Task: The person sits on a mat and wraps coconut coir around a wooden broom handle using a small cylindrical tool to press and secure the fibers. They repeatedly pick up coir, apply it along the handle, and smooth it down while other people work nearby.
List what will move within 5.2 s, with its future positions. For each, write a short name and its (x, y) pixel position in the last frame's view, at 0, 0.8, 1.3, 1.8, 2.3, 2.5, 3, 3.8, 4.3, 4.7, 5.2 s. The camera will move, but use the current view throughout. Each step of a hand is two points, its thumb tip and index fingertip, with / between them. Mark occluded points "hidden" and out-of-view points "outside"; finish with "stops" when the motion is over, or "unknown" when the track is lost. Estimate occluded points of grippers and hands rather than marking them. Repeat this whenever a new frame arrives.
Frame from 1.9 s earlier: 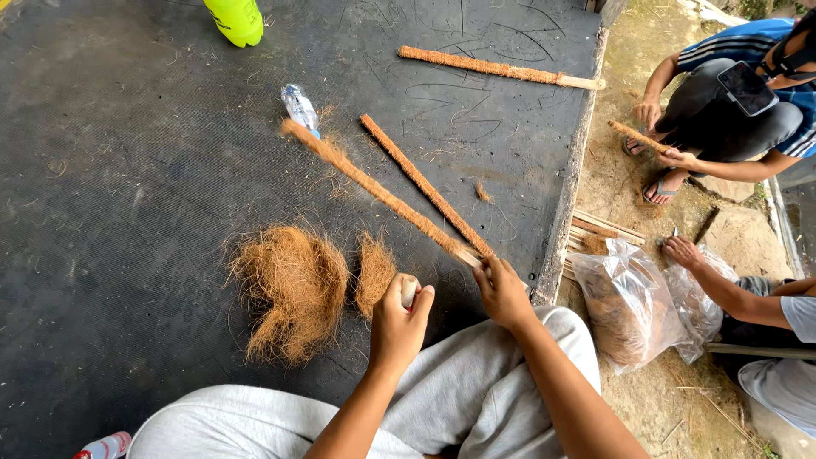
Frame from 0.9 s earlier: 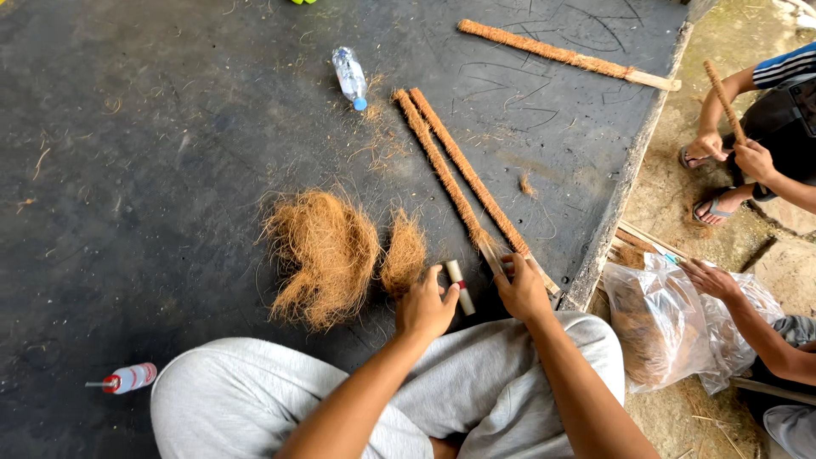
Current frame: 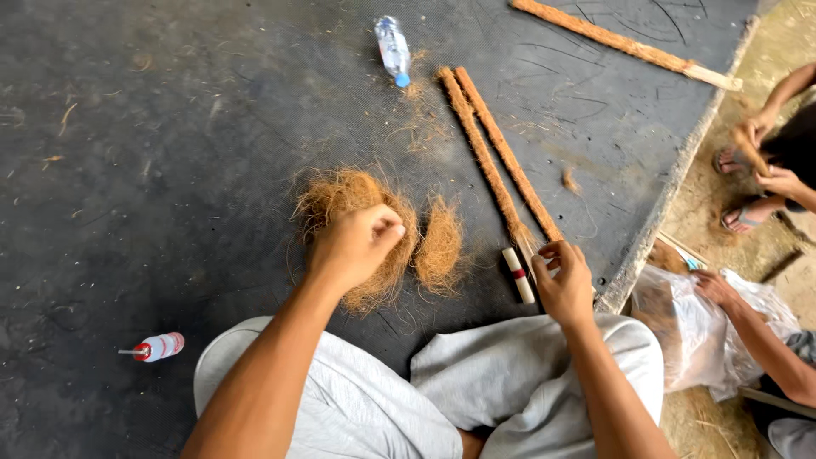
small tuft of coconut coir: (439, 246) (439, 246) (446, 241) (468, 241) (460, 241) (463, 246) (466, 245) (453, 252) stops
left hand: (400, 228)/(397, 227) (424, 249)/(419, 245) (434, 251)/(427, 245) (458, 243)/(443, 259) (445, 234)/(430, 225) (453, 239)/(449, 241) (443, 237)/(435, 252) (414, 246)/(409, 243) stops
right hand: (535, 257)/(543, 253) (444, 265)/(447, 264) (461, 260)/(464, 258) (470, 246)/(467, 251) (469, 250)/(466, 259) (467, 254)/(464, 255) (464, 251)/(460, 247) (441, 252)/(438, 245) (441, 247)/(439, 241) stops

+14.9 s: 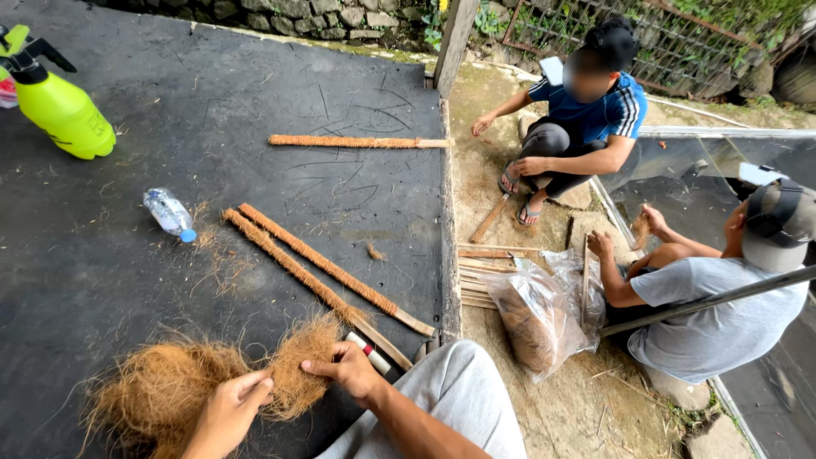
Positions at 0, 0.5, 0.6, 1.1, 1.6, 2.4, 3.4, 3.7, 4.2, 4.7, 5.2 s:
small tuft of coconut coir: (301, 368) (299, 368) (298, 367) (299, 366) (298, 369) (300, 369) (319, 370) (323, 367) (316, 396) (316, 404) (318, 413)
left hand: (273, 375)/(269, 366) (271, 376)/(264, 372) (271, 376)/(263, 372) (271, 377)/(262, 371) (274, 379)/(265, 372) (264, 384)/(268, 347) (303, 371)/(296, 371) (308, 371)/(296, 368) (311, 368)/(306, 376) (312, 372)/(307, 363) (325, 363)/(319, 356)
right hand: (295, 361)/(290, 356) (292, 361)/(290, 357) (293, 360)/(291, 358) (293, 362)/(293, 363) (293, 365)/(292, 364) (301, 366)/(295, 361) (326, 373)/(322, 372) (336, 345)/(335, 353) (323, 366)/(324, 376) (324, 375)/(324, 383) (321, 375)/(322, 383)

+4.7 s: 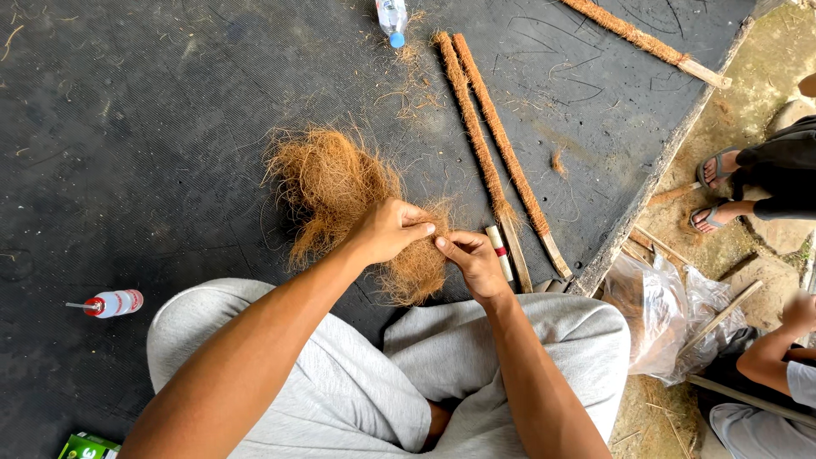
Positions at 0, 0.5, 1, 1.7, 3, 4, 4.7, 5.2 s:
small tuft of coconut coir: (420, 259) (419, 267) (448, 272) (431, 273) (443, 227) (451, 219) (403, 178) (395, 188)
left hand: (432, 232)/(428, 222) (447, 232)/(443, 222) (440, 241)/(455, 235) (443, 237)/(446, 233) (440, 207)/(413, 229) (430, 190)/(420, 210) (385, 163)/(375, 187) (382, 175)/(394, 178)
right hand: (439, 241)/(435, 247) (437, 239)/(433, 246) (470, 236)/(455, 231) (444, 245)/(438, 245) (474, 224)/(470, 244) (497, 221)/(482, 227) (445, 232)/(452, 199) (434, 165)/(432, 139)

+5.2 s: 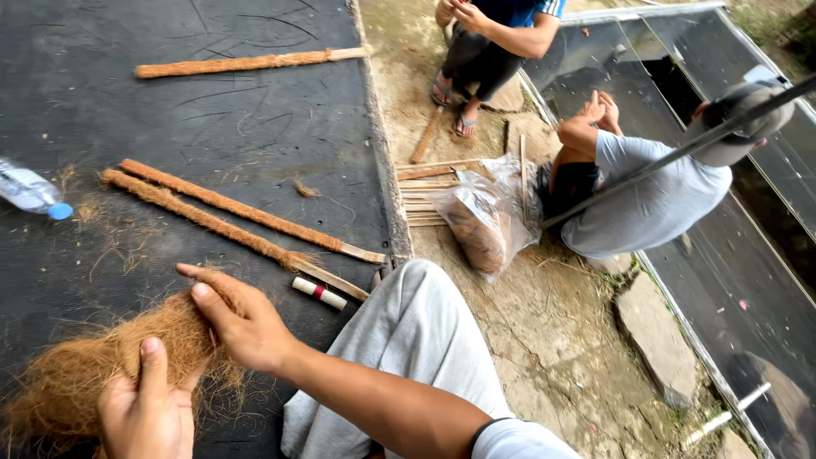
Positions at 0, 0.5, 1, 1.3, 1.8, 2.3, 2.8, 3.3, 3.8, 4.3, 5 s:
small tuft of coconut coir: (179, 338) (169, 338) (201, 344) (214, 357) (240, 328) (251, 323) (213, 344) (225, 345) (223, 350) (226, 360) (230, 357)
left hand: (151, 342)/(173, 329) (170, 345)/(190, 338) (181, 331)/(227, 304) (162, 328)/(195, 306) (204, 326)/(231, 323) (224, 325)/(239, 346) (228, 335)/(234, 330) (220, 352)/(241, 341) (232, 353)/(238, 353) (220, 343)/(239, 333) (222, 342)/(241, 335)
right hand: (193, 291)/(176, 269) (170, 372)/(155, 284) (182, 394)/(158, 275) (202, 410)/(167, 291) (244, 310)/(241, 229) (249, 299)/(262, 309) (209, 319)/(229, 320) (222, 316)/(235, 333) (224, 327)/(246, 327) (221, 338)/(240, 333) (216, 339)/(260, 320)

